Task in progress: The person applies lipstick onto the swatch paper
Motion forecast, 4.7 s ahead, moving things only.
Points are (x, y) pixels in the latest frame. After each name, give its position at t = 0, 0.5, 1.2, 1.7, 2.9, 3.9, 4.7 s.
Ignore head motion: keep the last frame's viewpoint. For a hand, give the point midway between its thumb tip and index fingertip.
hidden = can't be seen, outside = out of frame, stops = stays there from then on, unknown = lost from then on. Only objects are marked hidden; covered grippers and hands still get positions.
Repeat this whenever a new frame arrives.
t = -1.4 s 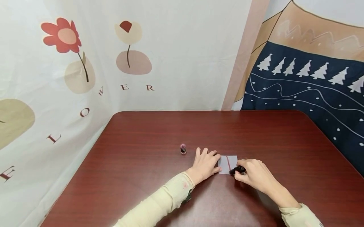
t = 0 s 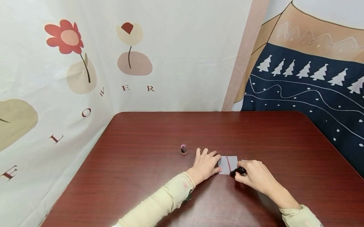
black lipstick tube: (239, 171) (239, 170) (258, 157) (264, 157) (258, 157) (255, 156) (254, 156)
left hand: (216, 165) (216, 165) (218, 163) (235, 164) (234, 168) stops
right hand: (234, 174) (234, 172) (251, 159) (260, 155) (253, 157) (251, 156) (250, 157)

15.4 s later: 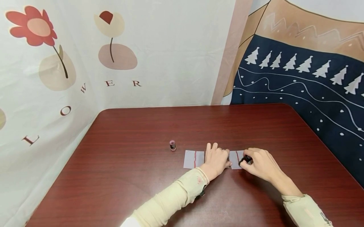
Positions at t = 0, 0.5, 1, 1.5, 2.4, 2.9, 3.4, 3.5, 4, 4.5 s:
right hand: (241, 161) (241, 162) (241, 162) (242, 163) (244, 164) (244, 164) (244, 164) (243, 164) (242, 162) (242, 152)

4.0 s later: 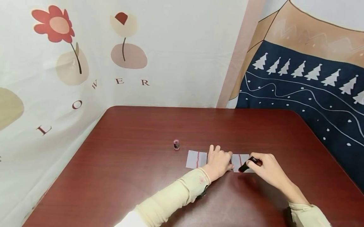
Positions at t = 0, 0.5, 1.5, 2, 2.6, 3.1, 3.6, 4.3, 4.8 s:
black lipstick tube: (248, 165) (249, 155) (230, 146) (229, 147) (227, 148) (225, 148) (226, 148) stops
left hand: (227, 163) (226, 161) (228, 142) (227, 144) (224, 144) (221, 143) (222, 144) stops
right hand: (246, 165) (246, 155) (231, 151) (229, 153) (228, 153) (228, 153) (228, 153) (228, 155) (227, 156)

